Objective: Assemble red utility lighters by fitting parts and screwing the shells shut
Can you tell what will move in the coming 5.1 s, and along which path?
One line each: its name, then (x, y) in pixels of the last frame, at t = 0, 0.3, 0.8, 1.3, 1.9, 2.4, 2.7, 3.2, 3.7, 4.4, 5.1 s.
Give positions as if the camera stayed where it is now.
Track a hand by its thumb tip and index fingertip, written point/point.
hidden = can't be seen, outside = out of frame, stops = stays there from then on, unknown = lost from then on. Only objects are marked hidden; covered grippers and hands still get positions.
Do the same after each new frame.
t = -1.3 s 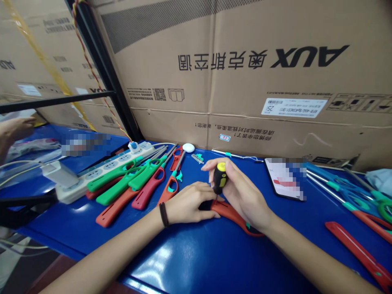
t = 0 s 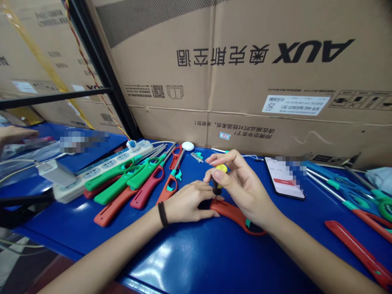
black and yellow screwdriver: (219, 180) (220, 180) (232, 182) (228, 186) (233, 185) (241, 177) (266, 166) (360, 183) (337, 166) (273, 178) (289, 183)
orange-red utility lighter: (235, 215) (235, 215) (238, 215) (238, 215) (238, 215) (235, 213) (231, 213) (229, 182) (233, 186) (225, 184) (226, 185)
left hand: (221, 216)/(221, 205) (221, 216)/(223, 204) (220, 216)/(221, 203) (220, 217)/(223, 202) (221, 216)/(221, 203) (217, 219)/(223, 202) (219, 225)/(213, 216) (218, 190)/(211, 202) (218, 191)/(211, 205) (209, 184)/(205, 197) (206, 186)/(207, 196)
right hand: (215, 171)/(216, 169) (226, 162)/(205, 170) (210, 177)/(232, 184) (225, 163)/(218, 182) (215, 192)/(229, 186) (217, 182)/(247, 180) (250, 165)/(257, 156) (318, 165)/(316, 164) (305, 146)/(288, 150) (249, 164)/(247, 170) (271, 163)/(253, 163)

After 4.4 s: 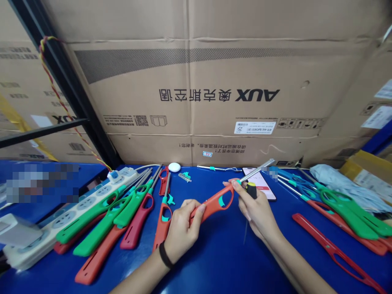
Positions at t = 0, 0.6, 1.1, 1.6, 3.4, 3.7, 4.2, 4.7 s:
black and yellow screwdriver: (251, 192) (262, 194) (258, 204) (244, 212) (289, 237) (235, 194) (213, 175) (224, 202)
orange-red utility lighter: (216, 203) (217, 204) (151, 202) (101, 222) stops
red lighter shell half: (334, 249) (334, 249) (334, 249) (334, 249) (273, 236) (228, 229) (228, 229) (233, 240)
red lighter shell half: (164, 181) (164, 181) (164, 181) (164, 181) (212, 209) (210, 210) (213, 209) (217, 221)
metal nozzle tube with wires: (211, 168) (211, 168) (211, 168) (211, 168) (211, 168) (211, 168) (206, 175) (213, 201)
left hand: (202, 206)/(200, 219) (200, 208)/(202, 218) (148, 213)/(146, 222) (94, 217)/(73, 225) (202, 206)/(197, 209) (202, 207)/(198, 209) (217, 222)/(209, 210) (218, 234)/(209, 216)
right hand: (232, 183)/(232, 187) (247, 180)/(235, 180) (241, 191)/(238, 194) (230, 204)/(228, 205) (279, 242)/(273, 230) (222, 193)/(220, 189) (210, 179)/(211, 173) (222, 206)/(218, 205)

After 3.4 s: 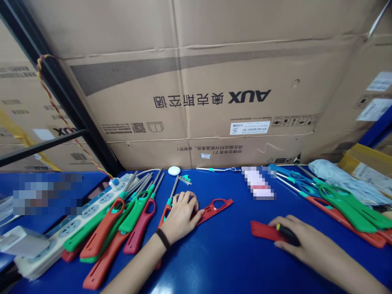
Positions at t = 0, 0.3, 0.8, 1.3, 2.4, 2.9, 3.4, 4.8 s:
black and yellow screwdriver: (288, 234) (233, 195) (213, 176) (223, 202) (261, 195) (259, 201) (251, 201) (245, 208)
red lighter shell half: (273, 234) (228, 229) (228, 229) (233, 239) (223, 231) stops
red lighter shell half: (212, 211) (209, 211) (210, 212) (214, 223) (219, 215) stops
metal nozzle tube with wires: (210, 170) (210, 170) (205, 177) (212, 202) (249, 187) (247, 189) (240, 196) (231, 210)
left hand: (202, 208)/(197, 211) (202, 209)/(198, 211) (216, 223)/(208, 211) (218, 235)/(208, 218) (211, 217)/(209, 218) (220, 237)/(219, 219) (211, 221)/(218, 210) (211, 216)/(213, 220)
right hand: (279, 239)/(273, 228) (221, 194)/(219, 190) (209, 180)/(210, 174) (221, 207)/(218, 205) (242, 184)/(245, 194) (242, 185)/(242, 188) (233, 189)/(234, 196) (234, 210)/(229, 205)

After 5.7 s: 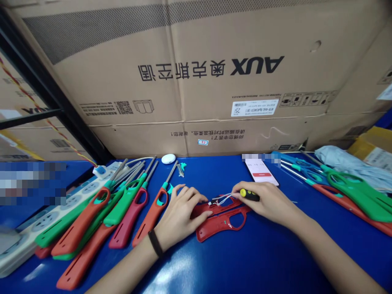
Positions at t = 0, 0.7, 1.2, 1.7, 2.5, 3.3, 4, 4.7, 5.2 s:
black and yellow screwdriver: (249, 195) (251, 197) (248, 198) (246, 198) (237, 203) (236, 207) (234, 213) (242, 203) (241, 205)
metal nozzle tube with wires: (236, 195) (237, 198) (236, 199) (234, 199) (226, 205) (225, 206) (222, 210) (229, 204) (228, 206)
left hand: (209, 211)/(208, 203) (211, 213)/(213, 206) (211, 213)/(214, 204) (210, 212)/(214, 202) (211, 212)/(214, 204) (211, 212)/(214, 203) (211, 214)/(213, 207) (206, 211)/(210, 206) (207, 211)/(214, 211)
right hand: (236, 196)/(233, 196) (238, 198)/(235, 200) (236, 199)/(232, 201) (236, 199)/(233, 201) (228, 205)/(222, 205) (233, 207)/(221, 207) (227, 215)/(215, 208) (234, 204)/(229, 205) (234, 207)/(232, 208)

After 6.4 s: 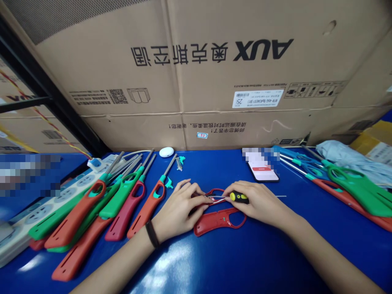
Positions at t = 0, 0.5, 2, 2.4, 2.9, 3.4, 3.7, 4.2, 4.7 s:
black and yellow screwdriver: (239, 198) (238, 197) (237, 197) (247, 196) (247, 194) (250, 193) stops
metal nozzle tube with wires: (226, 198) (225, 198) (224, 198) (234, 200) (235, 197) stops
right hand: (232, 199)/(225, 198) (229, 198)/(226, 199) (231, 198)/(226, 199) (234, 205)/(234, 198) (239, 198)/(235, 198) (242, 196)/(235, 195) (240, 197)/(236, 197) (242, 196)/(236, 200) (240, 199)/(238, 197)

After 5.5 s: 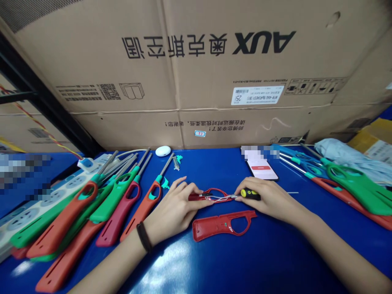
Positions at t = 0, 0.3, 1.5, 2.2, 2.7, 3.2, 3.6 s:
black and yellow screwdriver: (251, 194) (252, 194) (250, 197) (250, 200) (245, 207) (246, 211) (256, 211)
metal nozzle tube with wires: (235, 197) (234, 194) (234, 196) (233, 196) (230, 197) (228, 198) (224, 198)
right hand: (239, 197)/(237, 197) (239, 196)/(235, 194) (239, 197)/(231, 196) (244, 200)/(230, 201) (245, 202)/(231, 205) (245, 207)/(228, 209) (242, 206)/(224, 196)

